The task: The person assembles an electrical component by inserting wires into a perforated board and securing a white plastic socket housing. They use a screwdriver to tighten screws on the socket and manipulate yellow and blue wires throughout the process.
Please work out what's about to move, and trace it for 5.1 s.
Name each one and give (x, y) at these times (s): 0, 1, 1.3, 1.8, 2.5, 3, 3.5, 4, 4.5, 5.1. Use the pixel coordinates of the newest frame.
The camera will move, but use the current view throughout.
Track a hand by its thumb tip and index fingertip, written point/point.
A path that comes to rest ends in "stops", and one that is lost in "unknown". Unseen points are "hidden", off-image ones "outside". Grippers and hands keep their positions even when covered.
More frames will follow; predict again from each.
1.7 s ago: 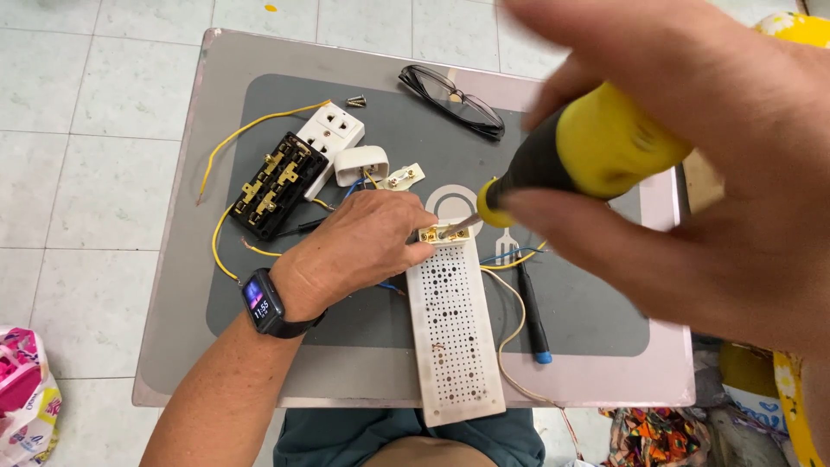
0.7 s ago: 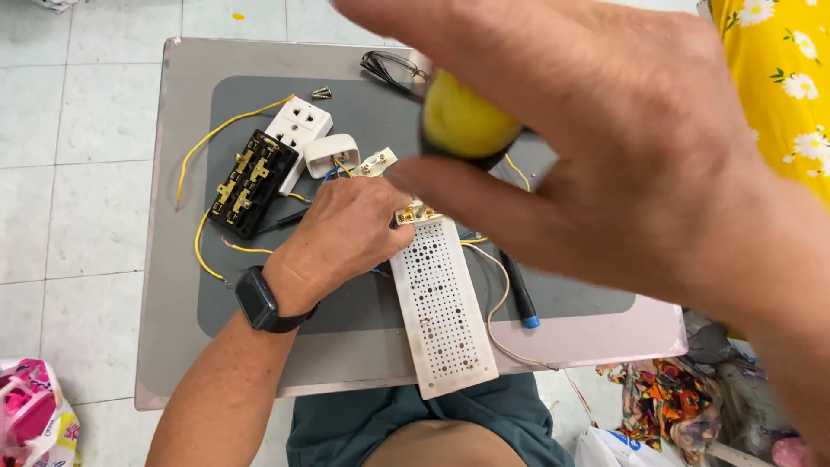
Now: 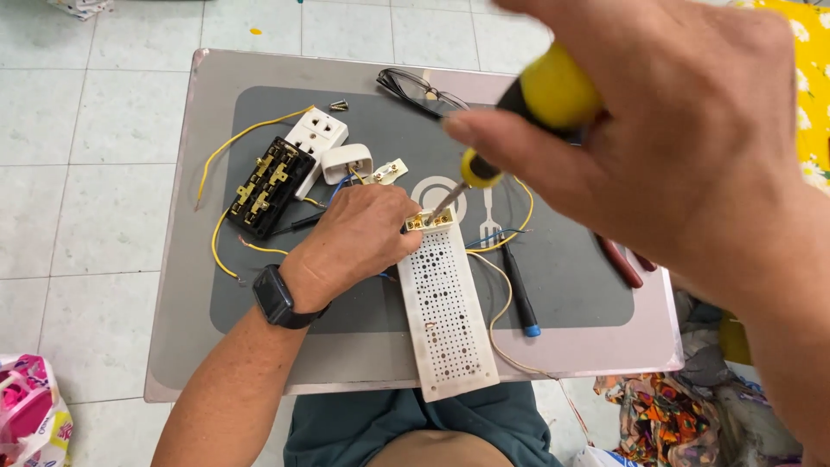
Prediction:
yellow and black screwdriver: (532, 110) (523, 95) (531, 92) (534, 140) (530, 131) (530, 116) (533, 102) (672, 273) (679, 281) (638, 217)
white socket housing with brass terminals: (429, 221) (429, 219) (429, 219) (430, 219) (433, 216) (429, 219) (429, 219) (453, 234) (459, 239) (447, 238)
left hand: (406, 229)/(381, 234) (404, 227)/(382, 232) (404, 227)/(381, 234) (408, 227)/(385, 234) (409, 226)/(396, 230) (419, 229)/(422, 222) (417, 231)/(416, 227) (434, 241)/(448, 223) (443, 249)/(447, 235) (431, 250)/(423, 247)
right hand: (463, 129)/(516, 29) (464, 141)/(549, 48) (486, 125)/(564, 31) (467, 144)/(526, 24) (461, 136)/(510, 58) (522, 144)/(537, 34) (469, 114)/(530, 35) (719, 326)/(740, 249) (726, 313)/(733, 247) (614, 237)/(672, 159)

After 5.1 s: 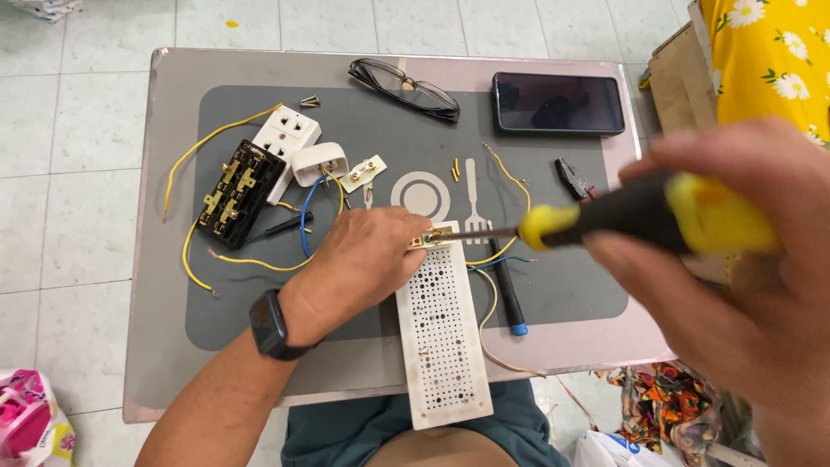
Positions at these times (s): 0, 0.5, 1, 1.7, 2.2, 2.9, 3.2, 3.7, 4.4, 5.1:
yellow and black screwdriver: (622, 218) hidden hidden (539, 115) (547, 122) (546, 116) (541, 121) (523, 126) (541, 154) (545, 154)
left hand: (414, 250)/(406, 248) (415, 245)/(401, 248) (409, 245)/(398, 246) (419, 242)/(431, 218) (416, 245)/(418, 240) (416, 245)/(424, 229) (414, 244)/(408, 250) (418, 245)/(420, 236) (419, 243)/(424, 234) (417, 244)/(416, 240)

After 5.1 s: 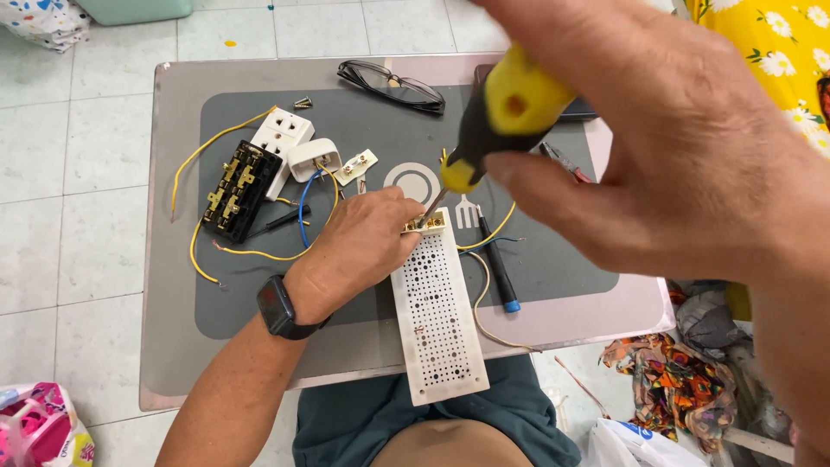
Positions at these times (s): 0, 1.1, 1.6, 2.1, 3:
yellow and black screwdriver: (495, 119) (497, 116) (482, 136) (497, 96) (486, 120)
left hand: (408, 233)/(407, 229) (404, 231)/(390, 236) (410, 234)/(390, 238) (410, 239)/(400, 237) (444, 206)/(431, 212)
right hand: (496, 157)/(477, 28) (441, 153)/(495, 45) (472, 155)/(438, 16) (456, 135)/(527, 54) (464, 154)/(443, 9)

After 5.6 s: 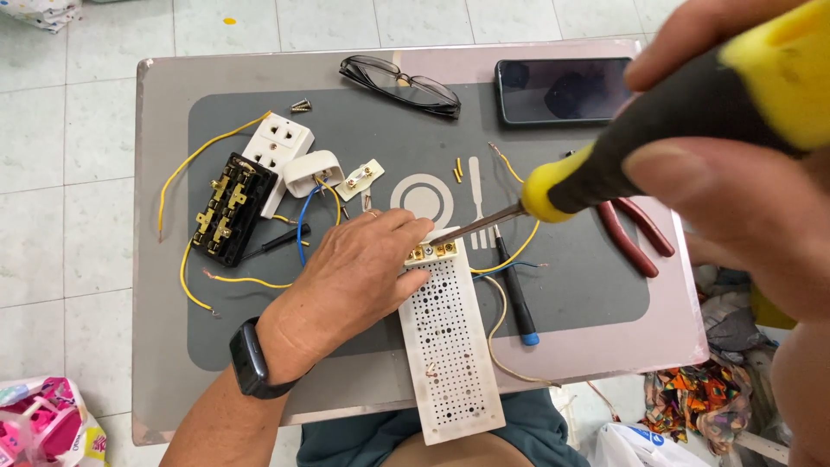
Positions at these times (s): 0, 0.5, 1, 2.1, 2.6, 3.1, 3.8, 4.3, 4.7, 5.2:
yellow and black screwdriver: hidden hidden (719, 193) (593, 242) stops
small black screwdriver with blue cap: (515, 293) (515, 293) (515, 293) (704, 302) (494, 260) (484, 263) (471, 258) (462, 266) stops
white perforated board: (449, 340) (449, 340) (449, 340) (449, 340) (449, 340) (449, 340) (449, 340) (449, 340) (449, 340) (482, 360)
left hand: (421, 276)/(425, 233) (416, 269)/(422, 232) (414, 274)/(414, 242) (421, 267)/(402, 265) (427, 271)/(407, 264) (423, 268)/(407, 264) (421, 271)/(405, 264) (423, 269)/(408, 263) (424, 270)/(406, 264) (419, 273)/(416, 288)

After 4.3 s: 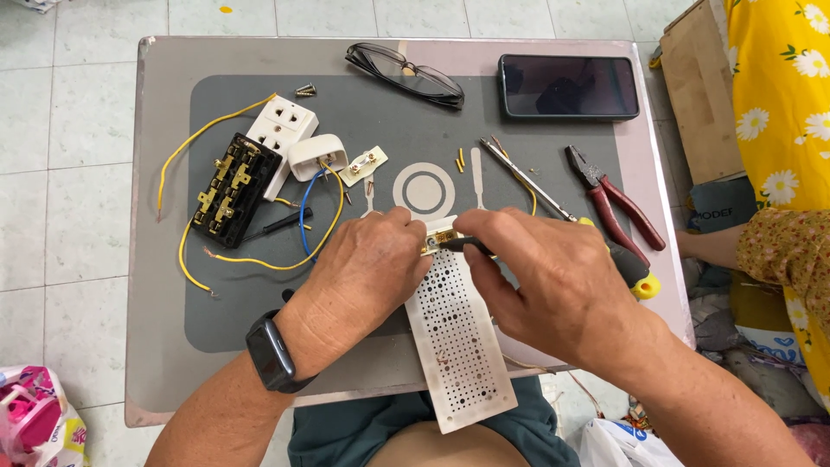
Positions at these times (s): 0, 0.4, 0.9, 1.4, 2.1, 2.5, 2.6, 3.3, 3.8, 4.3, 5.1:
small black screwdriver with blue cap: (467, 244) (461, 248) (455, 252) (451, 255) (450, 254) (458, 261) (456, 260) (515, 205) (504, 260) (517, 259) (519, 249)
white perforated board: (458, 327) (458, 327) (475, 348) (465, 350) (439, 373) (469, 354) (472, 350) (487, 304) (481, 284) (493, 277) (473, 270)
white socket housing with brass terminals: (440, 239) (441, 239) hidden hidden (416, 261) (425, 257) (427, 259) (443, 246) (444, 245) (436, 233) (443, 237)
left hand: (423, 255)/(407, 249) (423, 256)/(406, 249) (418, 259)/(415, 273) (423, 253)/(424, 267) (397, 267)/(399, 270) (434, 268)/(410, 246) (436, 268)/(412, 245) (440, 265)/(424, 240) (441, 258)/(426, 239) (431, 243)/(424, 230) (428, 241)/(424, 229)
right hand: (474, 243)/(461, 231) (503, 237)/(482, 241) (446, 246)/(456, 252) (452, 246)/(454, 256) (434, 242)/(440, 248) (433, 260)/(443, 261) (438, 263)/(445, 262) (504, 202)/(500, 203) (472, 311)/(469, 223) (474, 289)/(466, 226) (475, 261)/(458, 235)

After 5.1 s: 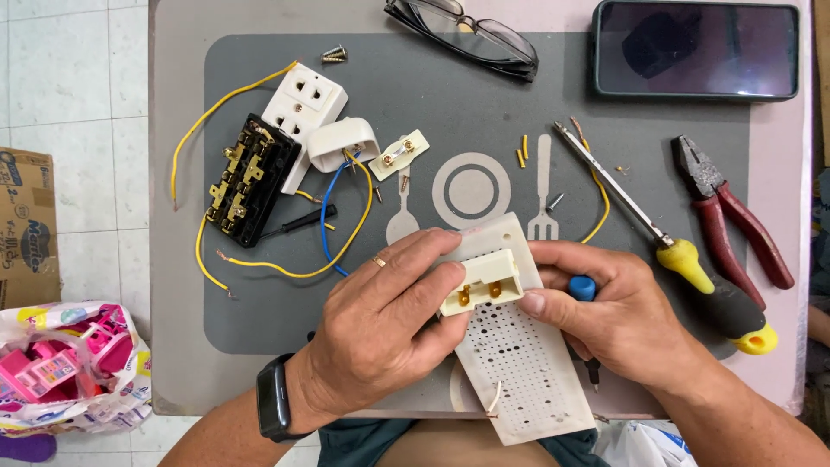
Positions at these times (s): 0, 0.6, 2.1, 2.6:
white perforated board: (515, 340) (513, 345) (517, 357) (505, 358)
white socket housing with brass terminals: (480, 284) (487, 300) (468, 304) (465, 307)
left hand: (460, 286)/(455, 272) (488, 309)/(473, 280) (467, 311)/(451, 287) (449, 307)/(441, 298)
right hand: (522, 298)/(503, 255) (520, 308)/(499, 267) (520, 317)/(501, 274) (520, 317)/(503, 273)

